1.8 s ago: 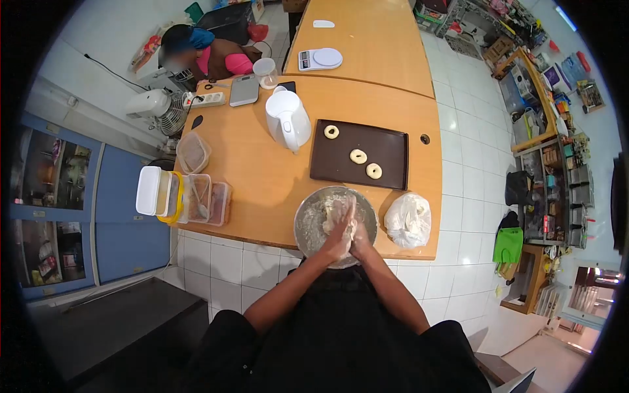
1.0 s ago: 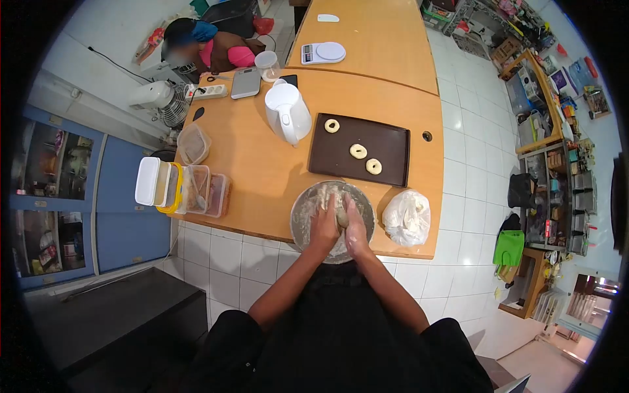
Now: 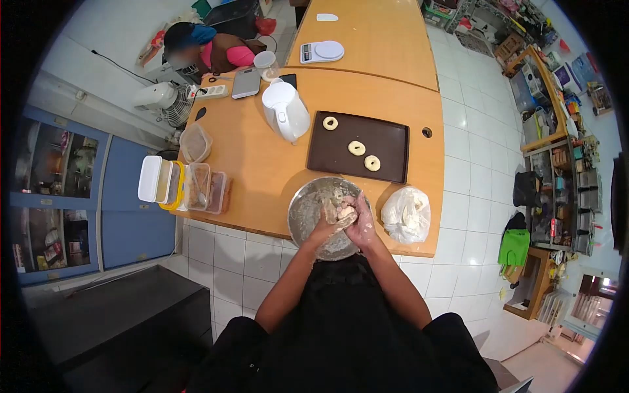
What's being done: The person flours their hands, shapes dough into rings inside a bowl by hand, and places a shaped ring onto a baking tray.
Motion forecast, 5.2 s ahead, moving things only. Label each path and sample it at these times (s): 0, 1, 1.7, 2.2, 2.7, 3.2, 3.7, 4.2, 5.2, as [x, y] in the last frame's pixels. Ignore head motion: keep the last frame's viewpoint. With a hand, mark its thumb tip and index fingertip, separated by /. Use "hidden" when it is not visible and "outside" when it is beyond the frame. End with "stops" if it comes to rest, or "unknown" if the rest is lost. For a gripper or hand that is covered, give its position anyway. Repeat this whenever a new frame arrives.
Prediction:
small piece of pale dough: [345, 212] [329, 214] [334, 213] [332, 213] [331, 210] [330, 211] [329, 212] [328, 213] hidden
left hand: [347, 222]/[329, 199] [322, 195]/[328, 192] [298, 191]/[307, 173] [301, 194]/[304, 178] [333, 208]/[326, 193] [328, 199]/[332, 195] [311, 187]/[316, 182] [326, 191]/[312, 175] [327, 201]/[328, 186]
right hand: [365, 194]/[347, 197] [346, 207]/[330, 202] [341, 202]/[326, 200] [335, 210]/[336, 202] [363, 200]/[344, 191] [346, 199]/[330, 200] [341, 189]/[325, 189] [342, 194]/[325, 191] [351, 189]/[329, 181]

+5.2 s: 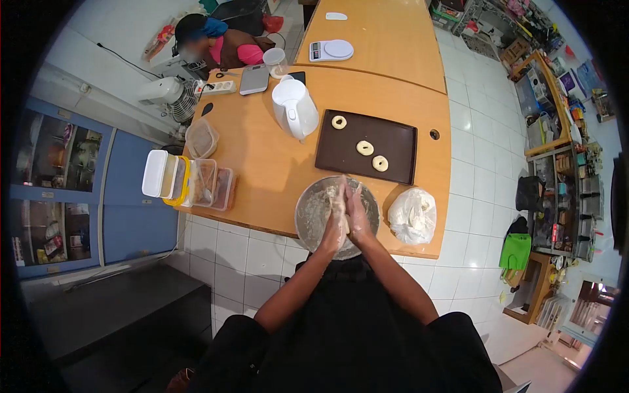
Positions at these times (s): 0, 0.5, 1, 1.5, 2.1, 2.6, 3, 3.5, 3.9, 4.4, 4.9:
left hand: [337, 200]/[338, 185] [344, 185]/[326, 168] [341, 187]/[325, 163] [352, 193]/[349, 175] [350, 203]/[347, 181] [333, 189]/[328, 162] [341, 190]/[320, 163] [348, 217]/[341, 184] [343, 200]/[333, 174] [346, 206]/[337, 178] [342, 197]/[339, 164]
right hand: [362, 189]/[340, 180] [364, 188]/[340, 182] [362, 189]/[339, 183] [370, 179]/[345, 176] [358, 180]/[333, 179] [350, 191]/[327, 189] [358, 187]/[331, 181] [359, 188]/[338, 181] [346, 196]/[330, 193] [365, 184]/[340, 174] [356, 191]/[334, 183]

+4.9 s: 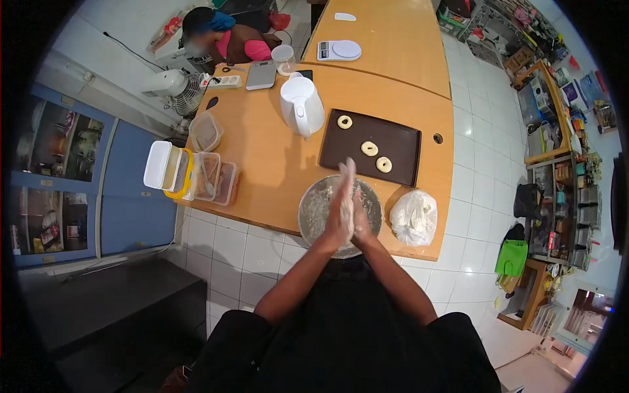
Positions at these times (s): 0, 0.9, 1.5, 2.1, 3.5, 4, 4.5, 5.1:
left hand: [352, 195]/[348, 162] [337, 196]/[337, 183] [348, 215]/[347, 200] [340, 213]/[343, 204] [340, 212]/[341, 208] [344, 217]/[345, 209] [342, 216]/[343, 210] [339, 210]/[341, 207]
right hand: [363, 190]/[340, 182] [365, 185]/[346, 181] [357, 199]/[342, 200] [349, 217]/[347, 210] [348, 218]/[347, 211] [351, 210]/[347, 210] stops

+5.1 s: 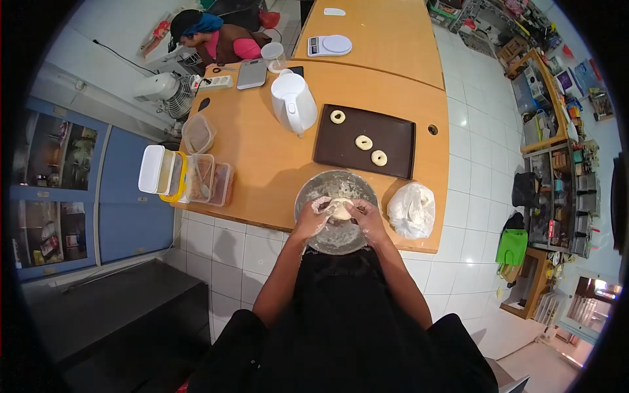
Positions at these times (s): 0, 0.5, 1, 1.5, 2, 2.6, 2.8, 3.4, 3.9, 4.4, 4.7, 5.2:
left hand: [335, 206]/[336, 202] [340, 209]/[340, 199] [334, 206]/[334, 198] [335, 203]/[335, 198] [335, 208]/[334, 198] [340, 216]/[338, 199] [340, 218]/[339, 201] [340, 220]/[339, 203] [339, 219]/[338, 204] stops

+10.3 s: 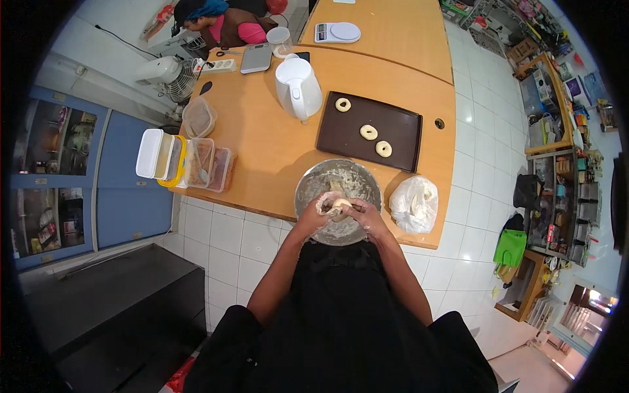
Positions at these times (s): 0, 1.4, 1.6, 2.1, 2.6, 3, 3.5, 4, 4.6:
right hand: [344, 208]/[342, 202] [351, 204]/[347, 201] [355, 200]/[347, 200] [343, 212]/[345, 200] [347, 210]/[347, 197] [349, 208]/[348, 195] [348, 209]/[352, 189] stops

